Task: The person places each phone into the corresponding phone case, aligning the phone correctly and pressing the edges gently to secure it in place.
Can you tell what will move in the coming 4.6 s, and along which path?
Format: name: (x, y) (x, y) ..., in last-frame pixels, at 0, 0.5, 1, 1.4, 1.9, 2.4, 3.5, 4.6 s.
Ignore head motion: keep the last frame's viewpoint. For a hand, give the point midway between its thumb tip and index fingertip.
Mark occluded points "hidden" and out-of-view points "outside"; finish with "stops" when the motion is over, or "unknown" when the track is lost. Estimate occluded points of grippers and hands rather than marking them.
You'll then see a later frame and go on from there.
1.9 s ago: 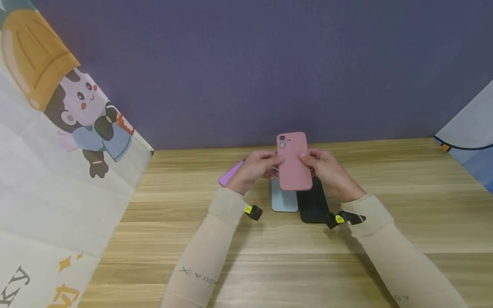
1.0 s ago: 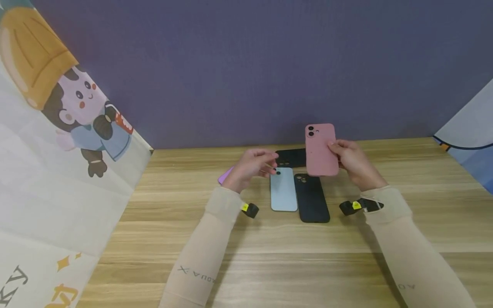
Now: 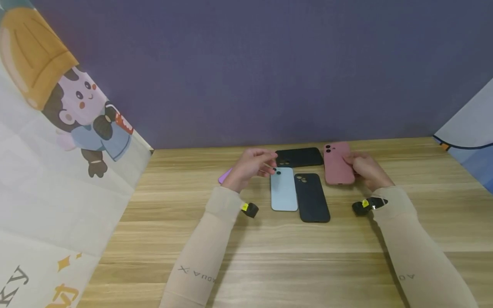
purple phone: (233, 174) (233, 174) (233, 174) (233, 174) (233, 174) (233, 174) (233, 174) (243, 171)
left hand: (280, 156) (279, 157) (276, 158) (271, 159) (271, 160) (269, 160) (259, 158) (244, 171)
right hand: (349, 156) (350, 163) (351, 171) (353, 173) (353, 172) (353, 169) (332, 161) (317, 159)

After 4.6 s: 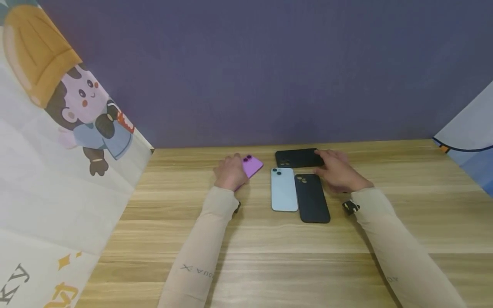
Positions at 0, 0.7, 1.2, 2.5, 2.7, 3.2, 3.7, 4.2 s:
purple phone: (245, 170) (245, 170) (246, 170) (245, 168) (245, 168) (244, 169) (249, 169) (253, 160)
black phone case: (300, 158) (300, 158) (300, 160) (302, 157) (303, 158) (303, 158) (305, 158) (310, 149)
left hand: (244, 171) (245, 171) (244, 172) (244, 173) (245, 172) (243, 170) (249, 168) (251, 158)
right hand: (318, 160) (315, 160) (314, 163) (318, 161) (319, 157) (318, 155) (319, 156) (322, 148)

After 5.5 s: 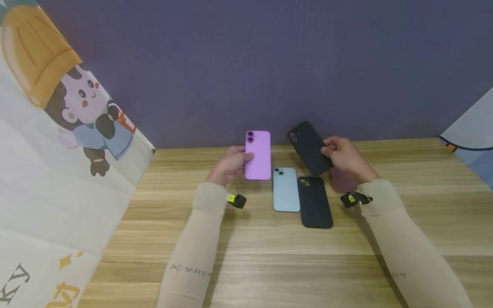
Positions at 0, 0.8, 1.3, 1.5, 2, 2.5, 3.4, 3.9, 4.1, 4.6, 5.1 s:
purple phone: (258, 155) (260, 154) (262, 156) (263, 156) (265, 155) (267, 156) (270, 156) (272, 155) (273, 155) (275, 153) (277, 153)
black phone case: (310, 148) (310, 147) (307, 150) (305, 150) (302, 148) (298, 151) (296, 152) (294, 152) stops
left hand: (256, 153) (258, 153) (258, 154) (259, 154) (261, 153) (264, 154) (266, 153) (270, 152) (271, 152) (272, 149) (274, 150)
right hand: (325, 145) (324, 147) (320, 151) (317, 152) (314, 151) (311, 153) (308, 154) (306, 155) stops

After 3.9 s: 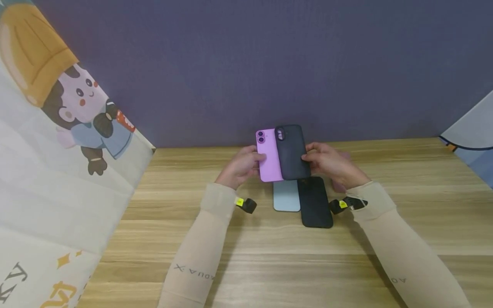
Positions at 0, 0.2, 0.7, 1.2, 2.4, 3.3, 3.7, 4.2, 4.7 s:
purple phone: (271, 155) (272, 155) (274, 153) (276, 153) (275, 163) (277, 165) stops
black phone case: (293, 152) (292, 153) (292, 151) (290, 152) (285, 163) (284, 164) (284, 161) (282, 164) (281, 165)
left hand: (269, 152) (270, 152) (271, 149) (273, 150) (274, 159) (275, 161) (275, 155) stops
right hand: (305, 155) (304, 157) (303, 154) (303, 155) (299, 165) stops

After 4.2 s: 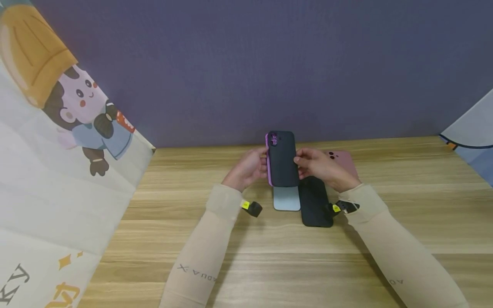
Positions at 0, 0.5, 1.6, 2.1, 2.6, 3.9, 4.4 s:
purple phone: (280, 159) (281, 159) (282, 160) (280, 159) (285, 164) (287, 166) (279, 157)
left hand: (275, 149) (279, 151) (281, 156) (280, 157) (286, 159) (288, 160) (278, 153)
right hand: (297, 160) (296, 160) (294, 161) (291, 164) (300, 150) (303, 147) (291, 161)

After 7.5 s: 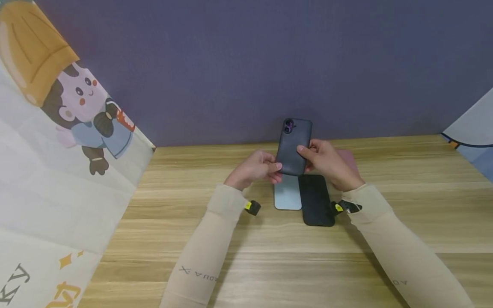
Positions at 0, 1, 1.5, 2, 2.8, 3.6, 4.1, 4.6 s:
purple phone: (293, 147) (293, 146) (292, 151) (288, 153) (282, 159) (280, 163) stops
black phone case: (293, 147) (293, 146) (292, 151) (288, 153) (282, 159) (280, 163) stops
left hand: (285, 169) (284, 168) (284, 173) (283, 163) (275, 148) stops
right hand: (301, 149) (301, 149) (301, 153) (295, 154) (289, 160) (286, 163) stops

